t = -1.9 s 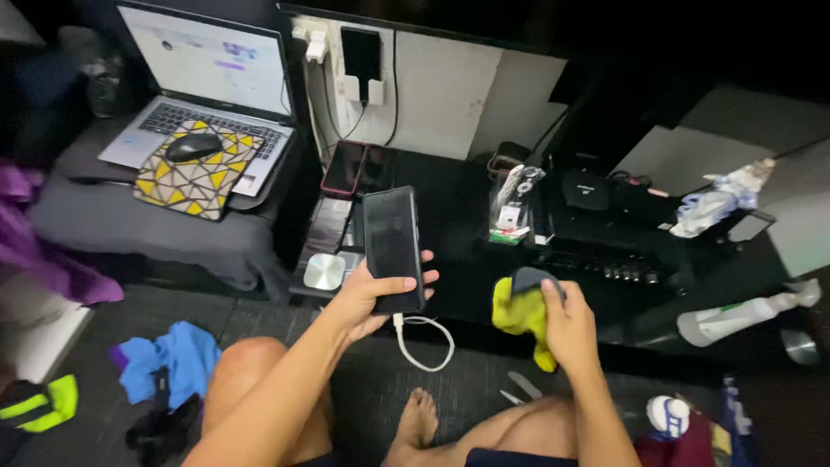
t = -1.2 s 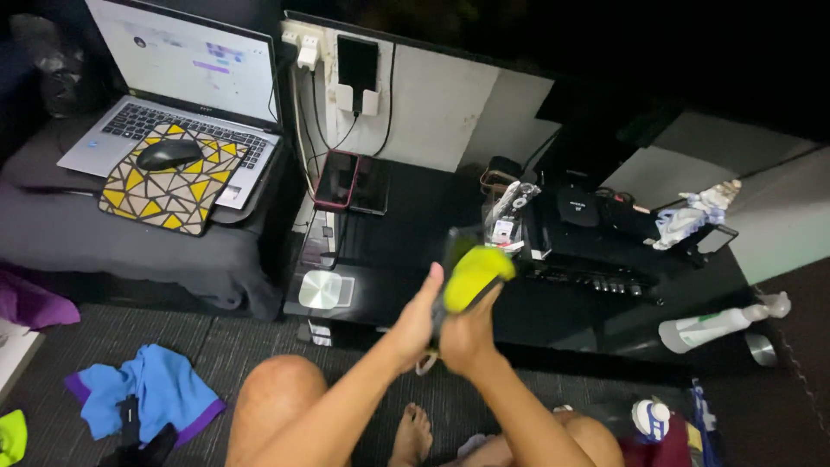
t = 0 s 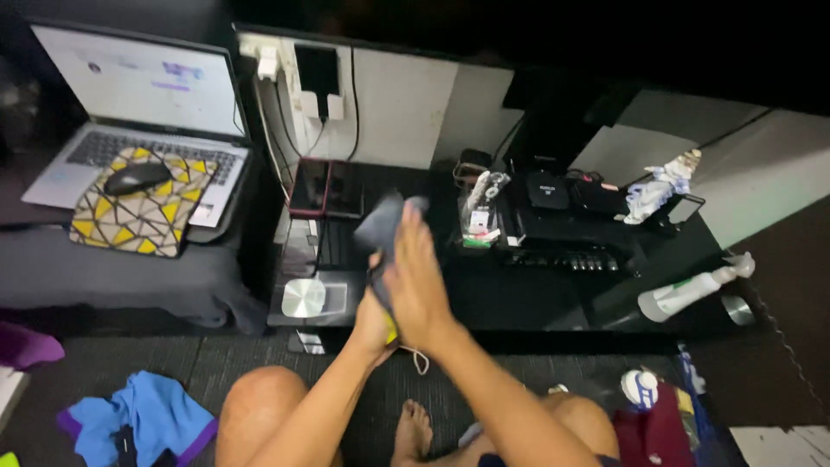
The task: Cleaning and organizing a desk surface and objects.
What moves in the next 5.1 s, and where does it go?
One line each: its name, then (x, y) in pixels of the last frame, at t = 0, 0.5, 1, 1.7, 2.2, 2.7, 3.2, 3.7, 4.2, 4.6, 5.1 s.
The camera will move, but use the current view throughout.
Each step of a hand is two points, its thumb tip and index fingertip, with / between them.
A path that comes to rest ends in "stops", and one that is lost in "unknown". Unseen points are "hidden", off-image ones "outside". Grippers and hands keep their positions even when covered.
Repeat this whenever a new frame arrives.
black smartphone with white charging cable: (385, 270) (406, 258) (398, 272) (404, 264) (383, 289) (382, 273) (360, 261) (371, 269) (357, 288) (353, 254) (357, 281)
grey and yellow cleaning cloth: (386, 240) (427, 252) (411, 216) (415, 304) (401, 268) (402, 297) (381, 304) (399, 258) (374, 259) (388, 240) (398, 306)
left hand: (378, 265)/(413, 255) (384, 265)/(419, 272) (390, 279)/(416, 274) (371, 254)/(389, 249) (366, 265)/(415, 261) (367, 257)/(397, 243) (330, 246)/(371, 221) (352, 262)/(407, 251) (323, 255)/(401, 237) (329, 258)/(400, 261) (328, 244)/(345, 238)
right hand: (400, 265)/(410, 215) (422, 250)/(433, 228) (408, 243)/(412, 225) (428, 300)/(428, 273) (399, 290)/(397, 256) (396, 346)/(385, 321) (380, 351)/(370, 337) (370, 318)/(371, 312) (366, 295)/(371, 262) (360, 294)/(364, 293) (376, 319)/(395, 334)

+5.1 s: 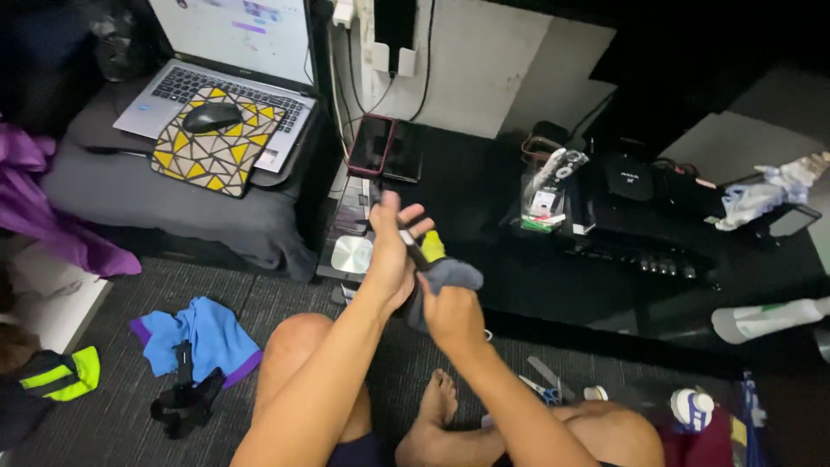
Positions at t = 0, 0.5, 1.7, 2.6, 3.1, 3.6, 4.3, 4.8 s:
black smartphone with white charging cable: (407, 241) (432, 220) (404, 254) (416, 241) (434, 249) (434, 251) (389, 233) (444, 275)
grey and yellow cleaning cloth: (444, 272) (454, 283) (419, 219) (448, 290) (470, 243) (466, 232) (432, 298) (469, 332)
left hand: (382, 200)/(399, 195) (385, 192)/(462, 197) (380, 216)/(426, 208) (374, 203)/(440, 208) (407, 235)/(447, 235) (437, 268)/(445, 233) (336, 203)/(396, 187) (456, 257)/(428, 244)
right hand: (420, 283)/(437, 300) (466, 243)/(454, 249) (411, 264)/(409, 251) (452, 265)/(452, 276) (465, 220)/(470, 202) (450, 243)/(442, 222) (442, 271)/(428, 266) (466, 309)/(466, 297)

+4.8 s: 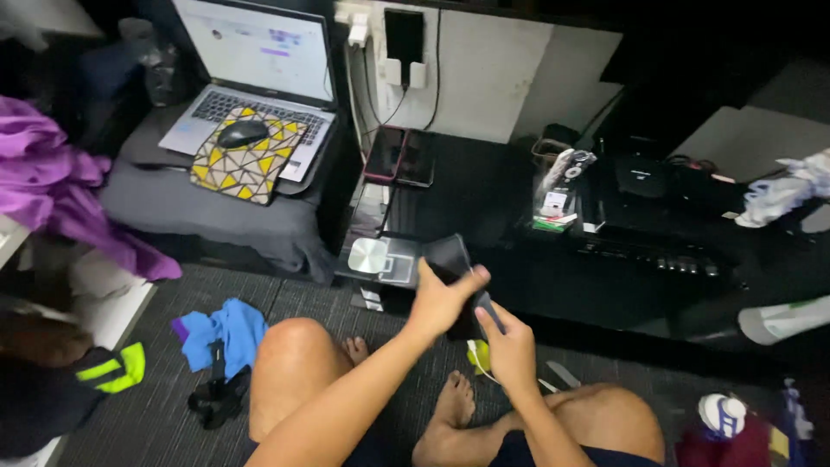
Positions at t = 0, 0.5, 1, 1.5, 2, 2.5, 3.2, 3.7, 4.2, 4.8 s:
black smartphone with white charging cable: (456, 279) (387, 253) (388, 257) (370, 240) (360, 249) (366, 283) (372, 274) (395, 261) (396, 249) (405, 255)
grey and yellow cleaning cloth: (484, 335) (515, 328) (505, 324) (435, 246) (447, 262) (545, 277) (485, 272) (670, 316) (454, 251) (523, 345)
left hand: (467, 261)/(441, 250) (407, 261)/(363, 218) (403, 271)/(366, 228) (391, 259)/(349, 234) (383, 264)/(338, 235) (388, 291)/(354, 256) (388, 285)/(357, 242) (413, 273)/(390, 239) (412, 266)/(373, 223) (418, 270)/(383, 230)
right hand: (480, 311)/(480, 301) (528, 308)/(523, 300) (537, 295)/(513, 287) (411, 220)/(405, 206) (416, 261)/(408, 256) (569, 268)/(561, 258) (471, 295)/(467, 273) (658, 323)/(657, 322) (409, 259)/(406, 253) (526, 322)/(518, 322)

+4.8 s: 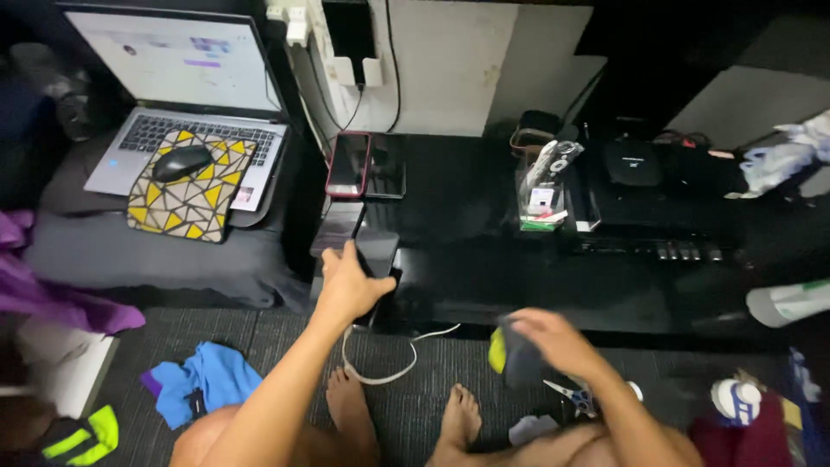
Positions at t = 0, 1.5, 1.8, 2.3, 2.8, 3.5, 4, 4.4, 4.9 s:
black smartphone with white charging cable: (372, 270) (373, 238) (375, 238) stops
grey and yellow cleaning cloth: (516, 352) (546, 317) (545, 319) (532, 284) (547, 326) (623, 365) (555, 365) (557, 346) (569, 331)
left hand: (390, 285)/(346, 242) (398, 251)/(336, 218) (398, 248)/(336, 217) (520, 305)/(504, 278) (531, 295)/(528, 278) (645, 359)/(634, 336) (601, 339)/(584, 333) (569, 338)/(562, 331) (486, 429)/(482, 428)
right hand: (517, 327)/(509, 325) (556, 303)/(546, 299) (554, 302)/(542, 298) (572, 260)/(532, 255) (606, 301)/(603, 277) (653, 364)/(637, 350) (622, 349)/(579, 343) (562, 337)/(553, 321) (602, 310)/(572, 302)

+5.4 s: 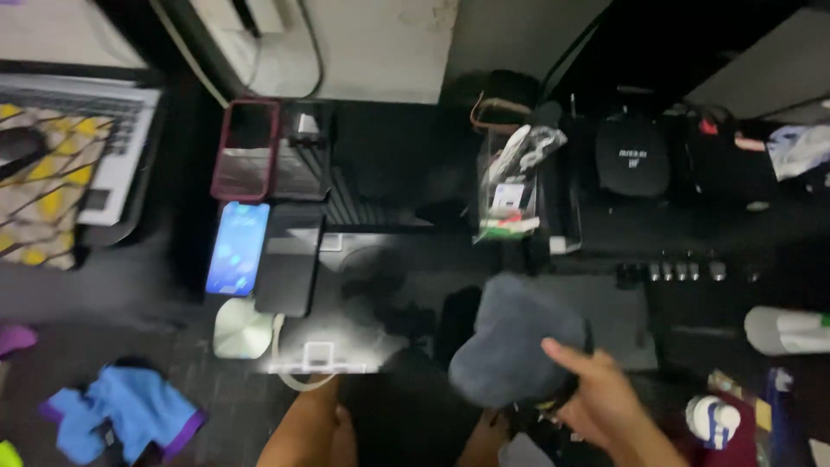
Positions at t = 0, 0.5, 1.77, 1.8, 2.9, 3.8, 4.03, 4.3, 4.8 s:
grey and yellow cleaning cloth: (516, 342) (558, 350) (427, 184) (425, 202) (447, 262) (399, 351) (409, 318) (425, 354) (419, 361)
small white handheld fan: hidden hidden (332, 322) (331, 317) (438, 370) (352, 326) (380, 329) (395, 329) hidden
left hand: (355, 356)/(351, 349) (358, 361)/(336, 349) (358, 357)/(342, 308) (361, 352)/(342, 304) (425, 358)/(460, 352) (331, 306)/(400, 290) (362, 322)/(418, 298) (373, 314)/(435, 298) (394, 333)/(438, 298)
right hand: (576, 321)/(541, 322) (580, 321)/(579, 336) (400, 210)/(407, 174) (400, 231)/(404, 195) (516, 260)/(478, 243) (410, 402)/(400, 375) (416, 363)/(408, 334) (430, 377)/(419, 354) (433, 362)/(425, 318)

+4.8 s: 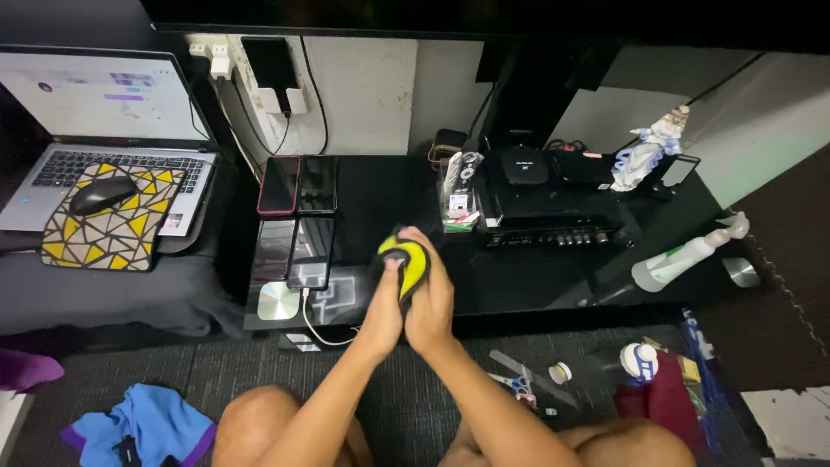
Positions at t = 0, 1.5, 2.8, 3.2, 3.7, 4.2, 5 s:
grey and yellow cleaning cloth: (405, 263) (422, 265) (456, 304) (464, 292) (466, 310) (484, 323) (549, 296)
small white handheld fan: hidden (399, 276) (356, 177) (360, 174) (362, 198) stops
left hand: (389, 263)/(416, 254) (411, 276)/(420, 256) (361, 189)/(345, 178) (375, 191)/(349, 172) (429, 350)/(424, 352) (413, 399)/(413, 392) (422, 392)/(416, 380)
right hand: (413, 260)/(406, 239) (424, 285)/(420, 258) (481, 281)/(464, 276) (485, 271)/(469, 263) (486, 292)/(470, 282) (498, 298)/(480, 292) (536, 317)/(524, 305)

